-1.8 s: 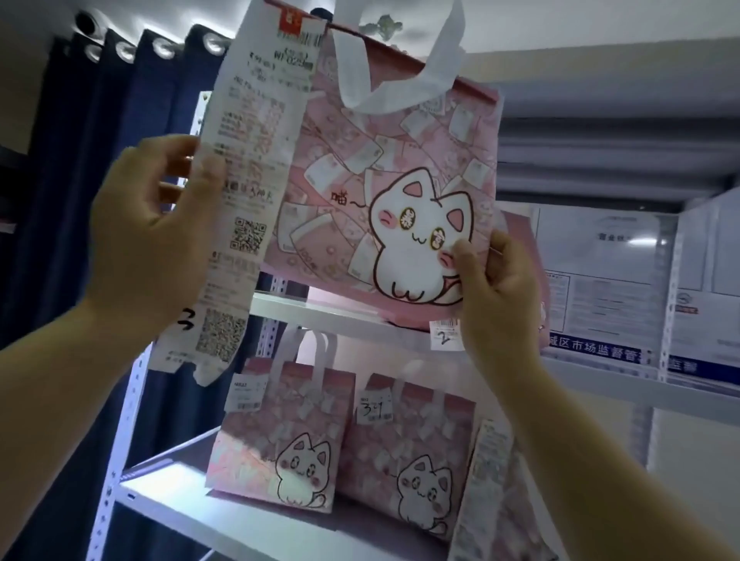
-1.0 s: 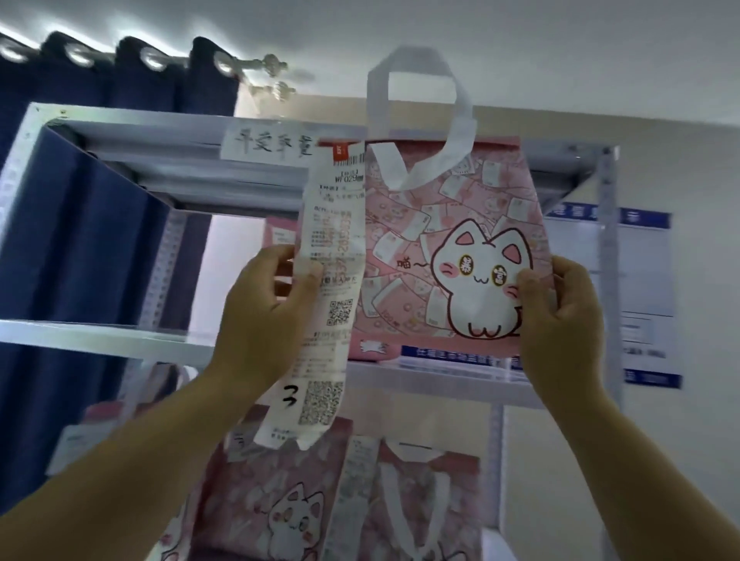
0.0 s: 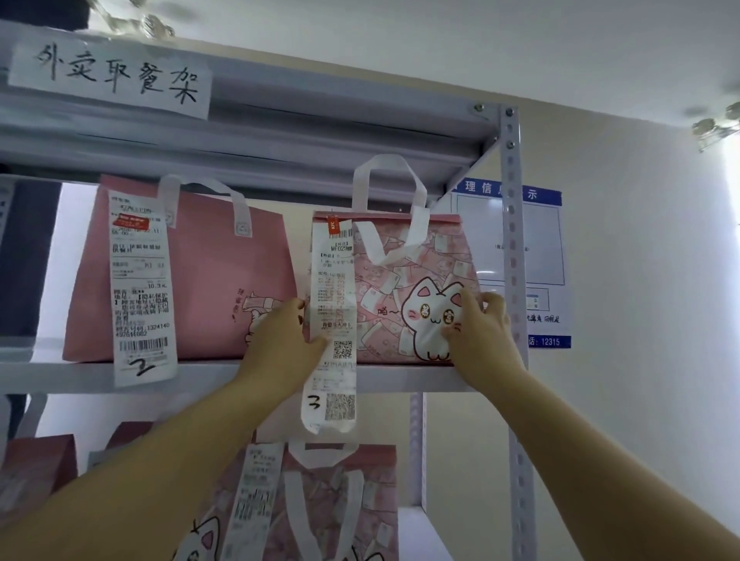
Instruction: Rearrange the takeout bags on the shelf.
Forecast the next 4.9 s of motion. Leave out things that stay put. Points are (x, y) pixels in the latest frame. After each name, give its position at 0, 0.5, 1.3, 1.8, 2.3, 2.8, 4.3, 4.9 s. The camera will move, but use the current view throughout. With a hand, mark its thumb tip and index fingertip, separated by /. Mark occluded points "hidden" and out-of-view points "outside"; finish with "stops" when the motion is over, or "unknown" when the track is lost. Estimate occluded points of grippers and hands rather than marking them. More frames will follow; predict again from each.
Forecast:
plain pink bag with receipt marked 2: (183, 275) (183, 275) (180, 276) (178, 276) (200, 275) stops
pink cat bag with receipt marked 1: (318, 505) (318, 505) (318, 505) (318, 505) (318, 505) (318, 505) (318, 536) outside
left hand: (332, 332)/(325, 311) (211, 306)/(198, 284) (65, 300)/(56, 280) (63, 303)/(68, 292) (5, 314)/(6, 295) (7, 502)/(6, 503) outside/(241, 550) outside
right hand: (448, 328)/(460, 292) (345, 296)/(355, 269) (232, 319)/(270, 292) (228, 325)/(269, 299) (182, 314)/(220, 287) (128, 489)/(131, 490) outside outside

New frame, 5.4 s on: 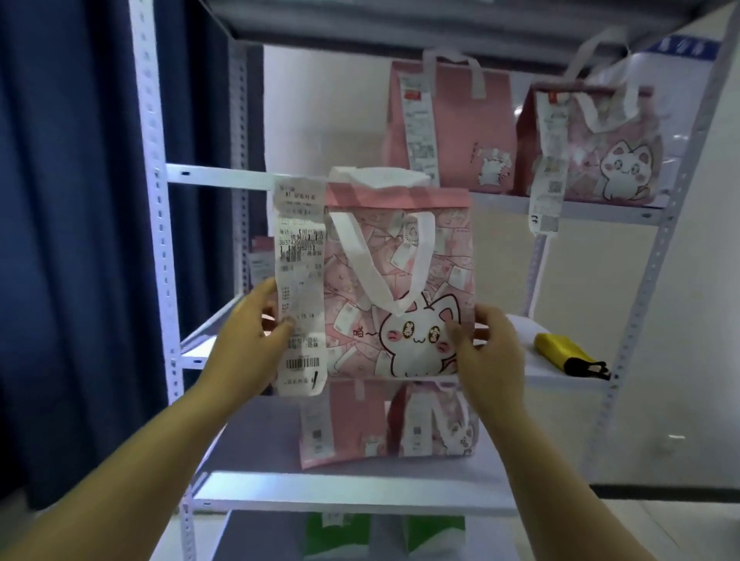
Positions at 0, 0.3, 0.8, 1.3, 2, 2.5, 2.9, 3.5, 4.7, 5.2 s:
pink cat bag with receipt marked 1: (376, 283) (321, 187) (285, 73) (302, 115) (306, 123) (306, 161) stops
pink cat bag labeled JB022: (261, 264) (261, 264) (261, 264) (261, 264) (261, 264) (261, 264) (261, 264) (261, 264) (291, 282) (282, 291)
left hand: (293, 316)/(296, 281) (218, 230)/(211, 187) (188, 103)/(184, 53) (227, 117)/(220, 97) (241, 137)/(223, 106) (270, 181)/(265, 165) (300, 265)/(297, 254) (297, 297)/(293, 287) (249, 320)/(251, 305) (290, 308)/(286, 294)
right hand: (452, 319)/(459, 310) (400, 228)/(409, 223) (360, 125)/(360, 104) (340, 146)/(360, 121) (336, 149)/(360, 129) (332, 186)/(336, 181) (347, 262)/(349, 262) (366, 304)/(368, 306) (330, 321)/(339, 306) (373, 315)/(383, 306)

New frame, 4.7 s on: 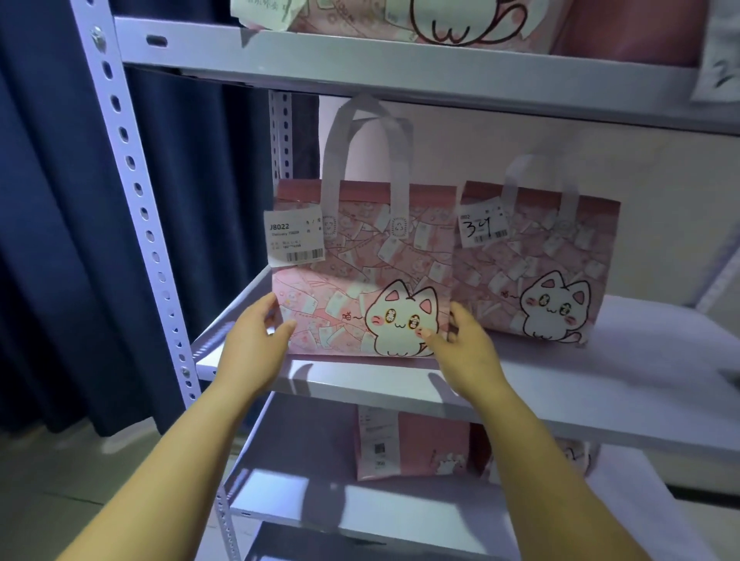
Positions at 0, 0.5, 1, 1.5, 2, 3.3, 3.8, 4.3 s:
pink cat bag labeled JB022: (363, 270) (343, 272) stops
pink cat bag marked 39: (534, 264) (534, 264) (534, 264) (537, 268) (565, 288) (510, 297) stops
left hand: (292, 321)/(296, 296) (359, 315)/(354, 291) (496, 322)/(485, 296) (487, 319)/(464, 283) (504, 332)/(486, 303) (441, 362)/(421, 338) (405, 492)/(397, 475) outside/(467, 556)
right hand: (420, 330)/(433, 301) (501, 331)/(514, 313) (592, 321)/(614, 302) (603, 323)/(598, 320) (649, 339)/(637, 338) (617, 365)/(621, 361) (596, 524)/(602, 538) outside

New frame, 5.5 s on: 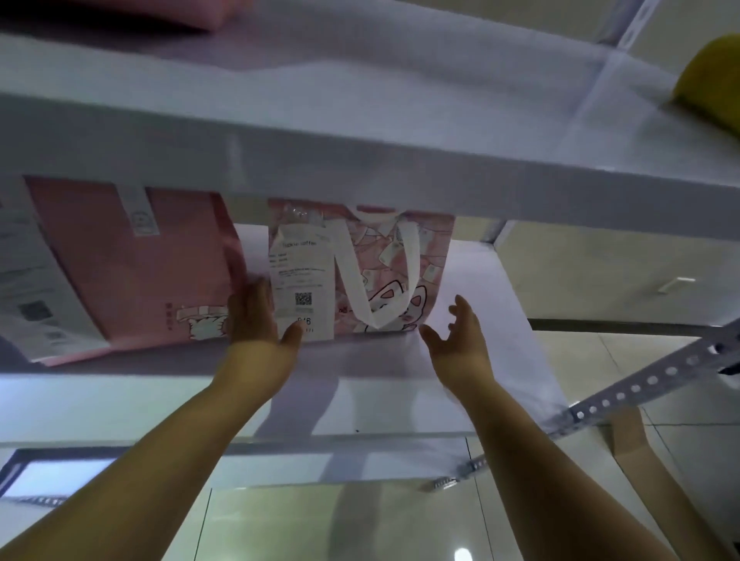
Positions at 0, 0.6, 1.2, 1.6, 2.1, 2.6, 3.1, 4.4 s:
pink cat bag with receipt 046: (361, 268) (388, 302) outside hidden hidden hidden outside outside
left hand: (297, 323)/(273, 278) (303, 349)/(292, 324) outside unknown
right hand: (419, 322)/(458, 293) (458, 357)/(459, 344) outside unknown

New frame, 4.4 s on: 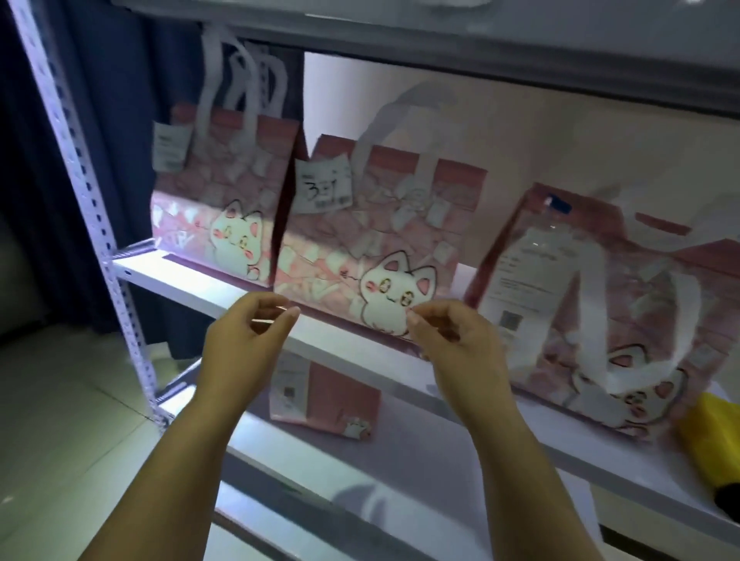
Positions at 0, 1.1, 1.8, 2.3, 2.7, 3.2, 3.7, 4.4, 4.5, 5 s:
pink cat bag labeled JB022: (222, 197) (260, 212) (216, 222) (136, 347) (189, 513) outside outside (224, 519) (224, 513) (233, 468)
left hand: (295, 306)/(291, 299) (170, 221)/(157, 211) (62, 235)/(55, 222) outside outside outside outside (164, 559)/(159, 552) (167, 551)/(163, 544) (178, 503)/(175, 497)
right hand: (409, 315)/(409, 313) (249, 236)/(269, 229) (227, 266)/(237, 251) (160, 474)/(179, 454) outside outside outside outside (256, 553)/(258, 554) (260, 503)/(260, 506)

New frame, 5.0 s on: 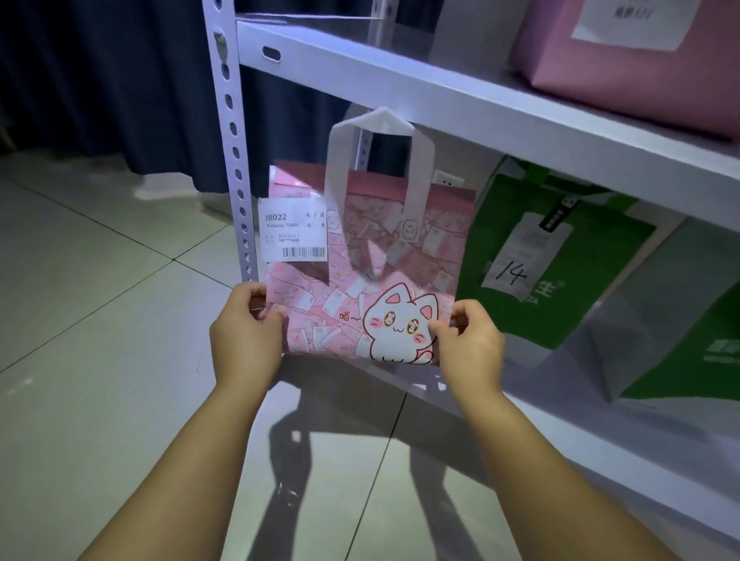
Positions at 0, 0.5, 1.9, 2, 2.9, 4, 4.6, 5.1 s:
pink cat bag labeled JB022: (367, 266) (371, 256) (366, 248) stops
green pizza bag marked 14: (546, 264) (546, 264) (534, 268) (535, 267) (606, 337) hidden hidden hidden
left hand: (278, 307)/(274, 292) (306, 304)/(283, 272) (470, 322)/(466, 297) (474, 324)/(469, 293) (498, 349)/(502, 341) unknown
right hand: (433, 319)/(441, 320) (431, 316)/(423, 311) (555, 328)/(568, 323) (559, 328)/(561, 328) (625, 412)/(616, 405) unknown

